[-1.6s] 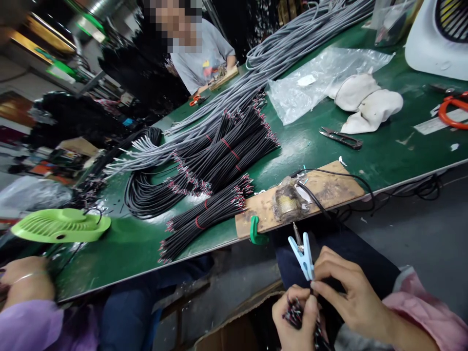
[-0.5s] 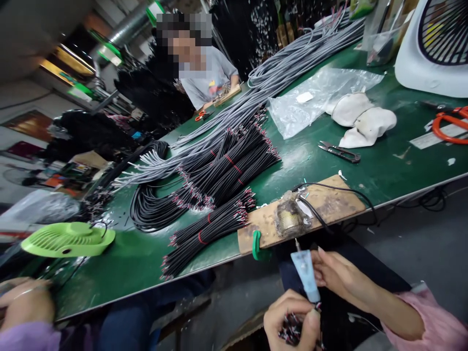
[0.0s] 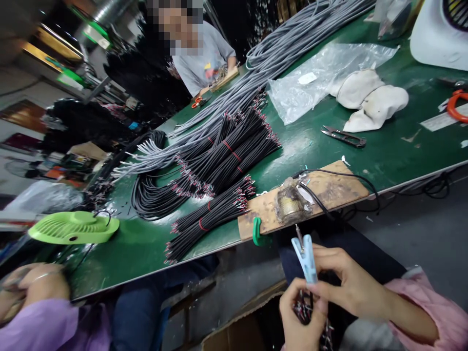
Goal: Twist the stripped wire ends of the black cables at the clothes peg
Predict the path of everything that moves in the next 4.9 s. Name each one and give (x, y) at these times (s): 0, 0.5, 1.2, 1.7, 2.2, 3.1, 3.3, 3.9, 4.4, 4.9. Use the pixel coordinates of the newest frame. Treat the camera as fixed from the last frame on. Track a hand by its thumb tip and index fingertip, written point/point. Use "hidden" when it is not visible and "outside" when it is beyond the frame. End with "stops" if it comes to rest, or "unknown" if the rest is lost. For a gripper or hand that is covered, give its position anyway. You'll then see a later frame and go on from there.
bundle of black cables: (305, 309) (297, 314) (291, 323) hidden hidden (297, 312) (299, 311) (289, 308) (299, 308) (308, 308)
left hand: (318, 298)/(307, 295) (310, 301)/(316, 308) (318, 309)/(317, 304) unknown
right hand: (304, 285)/(310, 294) (313, 296)/(315, 301) (308, 247)/(307, 267) (313, 232)/(305, 262) (313, 290)/(317, 297) (320, 296)/(317, 301) (328, 287)/(323, 297) (308, 240)/(297, 263) (320, 256)/(309, 271) (306, 296)/(309, 295)

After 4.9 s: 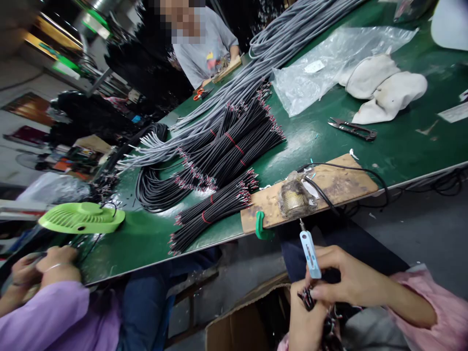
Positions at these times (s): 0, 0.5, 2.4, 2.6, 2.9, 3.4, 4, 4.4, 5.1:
bundle of black cables: (310, 301) (303, 308) hidden (297, 308) (289, 315) (292, 301) (304, 302) (296, 307) (297, 303)
left hand: (324, 289)/(318, 290) (314, 292)/(315, 306) unknown
right hand: (309, 290)/(312, 289) (314, 274)/(315, 286) (322, 284)/(324, 300) (320, 276)/(321, 283) (306, 240)/(306, 257) (316, 222)/(309, 256) (306, 302)/(308, 297) (313, 275)/(317, 284) (314, 282)/(324, 285)

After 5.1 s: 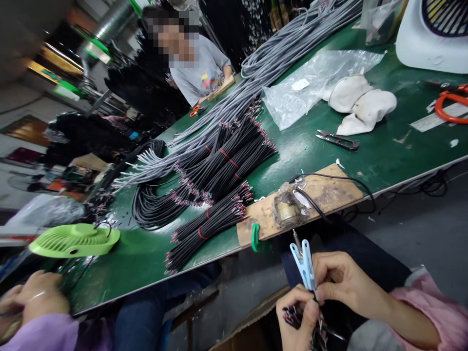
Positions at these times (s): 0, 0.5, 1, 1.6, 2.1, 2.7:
bundle of black cables: (295, 317) (291, 315) (294, 319) (296, 316) (293, 315) (288, 329)
left hand: (311, 300)/(314, 312) (305, 296)/(316, 310) (310, 297)/(316, 307) (310, 294)/(320, 311) (302, 294)/(318, 315) (311, 314)/(310, 314)
right hand: (310, 293)/(321, 296) (310, 280)/(307, 287) (309, 288)/(311, 293) (308, 281)/(321, 297) (315, 283)/(320, 289) (304, 248)/(297, 266)

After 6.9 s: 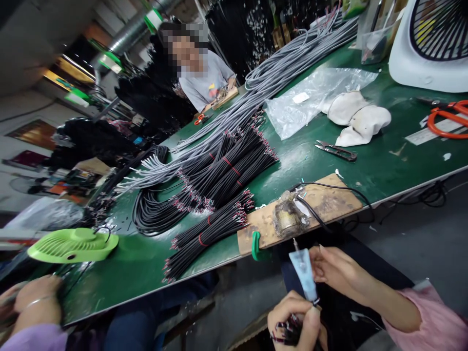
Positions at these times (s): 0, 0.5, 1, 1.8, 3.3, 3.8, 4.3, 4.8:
bundle of black cables: hidden (293, 338) hidden hidden (296, 335) outside outside outside
single black cable: hidden hidden hidden hidden hidden (428, 285) outside outside
right hand: (317, 248)/(309, 270) (317, 282)/(312, 301) (294, 264)/(305, 278) (300, 257)/(298, 272) (312, 306)/(317, 317) unknown

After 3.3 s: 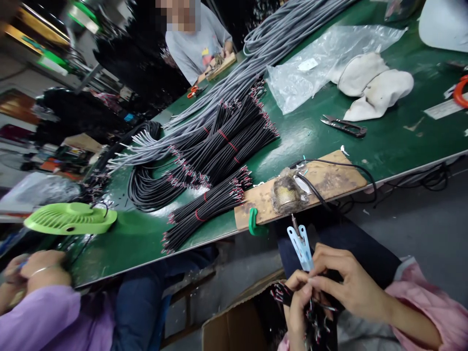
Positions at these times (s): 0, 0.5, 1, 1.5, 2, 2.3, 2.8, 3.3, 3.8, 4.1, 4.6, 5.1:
bundle of black cables: (289, 300) (310, 323) (317, 331) outside outside outside outside outside outside outside outside outside
single black cable: hidden (425, 261) (351, 330) (282, 330) (295, 330) (296, 341) (299, 346) (297, 345) (295, 347) outside outside (295, 342)
left hand: (307, 282)/(315, 297) (334, 318)/(345, 324) (332, 317)/(335, 293) (328, 324)/(331, 323) (330, 335)/(326, 330) (331, 337)/(329, 335) (347, 345)/(334, 343) (349, 349)/(336, 347) (345, 339)/(334, 343) (346, 336)/(336, 349) (345, 337)/(336, 343) (348, 337)/(337, 341)

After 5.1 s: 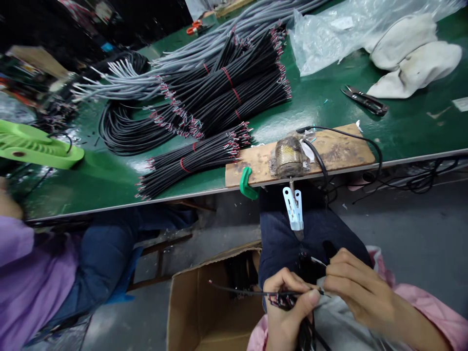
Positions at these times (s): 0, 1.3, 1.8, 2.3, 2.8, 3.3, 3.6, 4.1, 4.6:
bundle of black cables: (289, 305) (293, 309) (283, 279) (289, 282) (287, 286) (288, 287) (286, 282) (284, 295) (283, 306)
single black cable: (266, 293) (265, 302) (317, 262) (315, 265) (318, 275) (320, 281) (305, 262) (285, 281) (258, 293)
left hand: (318, 294)/(306, 296) (319, 291)/(310, 298) (294, 257)/(294, 250) (301, 265)/(299, 258) (310, 273)/(302, 268) (312, 276)/(305, 272) (308, 269)/(288, 246) (304, 276)/(303, 275) (305, 287)/(305, 288)
right hand: (339, 281)/(323, 291) (330, 282)/(327, 290) unknown

